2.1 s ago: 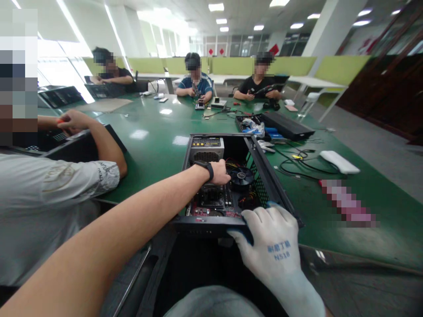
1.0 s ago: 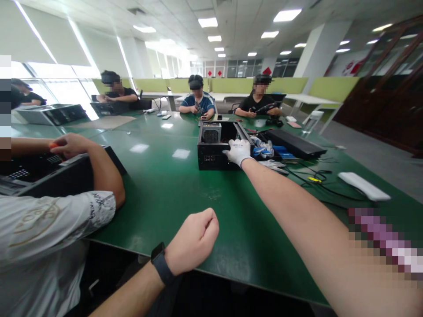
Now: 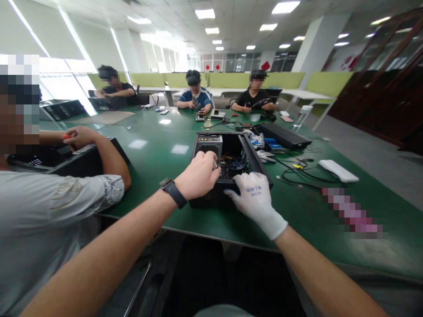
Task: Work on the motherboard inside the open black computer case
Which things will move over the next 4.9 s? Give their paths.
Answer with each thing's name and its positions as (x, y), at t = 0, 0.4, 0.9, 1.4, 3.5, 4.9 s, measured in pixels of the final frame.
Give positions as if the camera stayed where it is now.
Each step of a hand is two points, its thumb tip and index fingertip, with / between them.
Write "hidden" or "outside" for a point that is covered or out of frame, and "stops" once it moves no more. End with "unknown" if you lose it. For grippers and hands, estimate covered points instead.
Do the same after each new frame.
open black computer case: (227, 170) (238, 195) (242, 199) (242, 198) (239, 198) (217, 137)
left hand: (219, 169)/(218, 163) (226, 191)/(223, 184) (213, 201)/(216, 189) (213, 201)/(217, 189) unknown
right hand: (226, 189)/(237, 184) (241, 232)/(252, 226) (245, 244)/(255, 237) (245, 244)/(254, 237) (246, 241)/(254, 233) (219, 144)/(223, 138)

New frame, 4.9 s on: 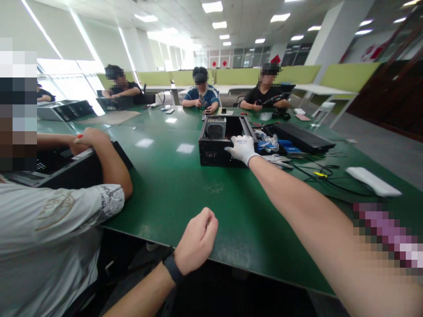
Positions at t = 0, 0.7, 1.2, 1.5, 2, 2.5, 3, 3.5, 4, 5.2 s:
open black computer case: (226, 141) (244, 192) (256, 220) (258, 221) (259, 219) (264, 222) (268, 222) (268, 218) stops
left hand: (215, 217)/(214, 228) (240, 191)/(238, 180) (232, 212)/(232, 198) (222, 216)/(226, 200) (221, 216)/(224, 198) (221, 217)/(224, 199) (221, 215)/(223, 201) (222, 213)/(223, 200) stops
right hand: (228, 149)/(233, 142) (246, 221)/(259, 214) (270, 284)/(279, 271) (270, 284)/(281, 274) (269, 285)/(278, 268) (273, 289)/(278, 257) (281, 292)/(283, 258) (285, 287)/(289, 258) (287, 288)/(290, 258) (283, 287)/(290, 259)

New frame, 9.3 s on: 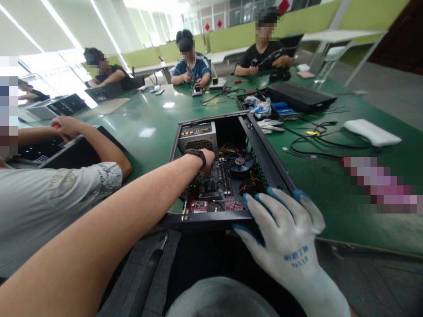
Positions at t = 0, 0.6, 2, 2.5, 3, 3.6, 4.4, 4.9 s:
right hand: (240, 222)/(247, 199) (239, 223)/(247, 199) (239, 222)/(247, 199) (239, 222)/(248, 199) (239, 222)/(248, 199) (239, 222)/(247, 199) (240, 223)/(248, 200) (227, 228)/(235, 203)

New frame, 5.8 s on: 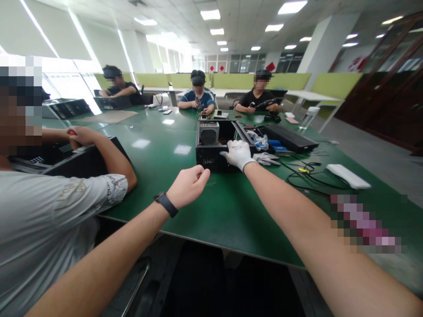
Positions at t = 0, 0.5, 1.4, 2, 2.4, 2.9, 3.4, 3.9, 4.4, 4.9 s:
open black computer case: (223, 146) (220, 141) (234, 194) (243, 202) stops
left hand: (209, 170)/(201, 183) (204, 183)/(202, 187) (223, 187)/(222, 182) (213, 203)/(216, 191) (212, 204)/(215, 190) (213, 201)/(215, 190) stops
right hand: (224, 153)/(228, 146) (221, 147)/(225, 141) (239, 229)/(247, 220) (246, 253)/(252, 243) stops

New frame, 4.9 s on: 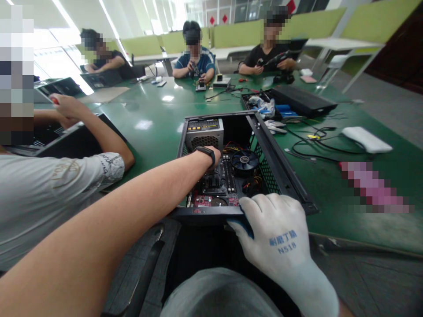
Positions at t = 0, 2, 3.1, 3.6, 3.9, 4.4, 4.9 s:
open black computer case: (233, 168) (231, 171) (216, 106) (219, 125) (225, 149) (231, 172) (234, 173)
small processor chip: hidden hidden hidden (183, 134) (208, 136) hidden hidden
left hand: (206, 172)/(212, 165) (231, 156)/(224, 153) (183, 151)/(181, 162) (188, 136)/(190, 132) (211, 144)/(213, 130) (217, 170)/(220, 160) (209, 178)/(213, 164)
right hand: (233, 216)/(243, 209) (231, 214)/(245, 210) (218, 114)/(223, 106) (217, 139)/(226, 131) (224, 175)/(235, 168) (234, 218)/(242, 212) (235, 224)/(243, 216)

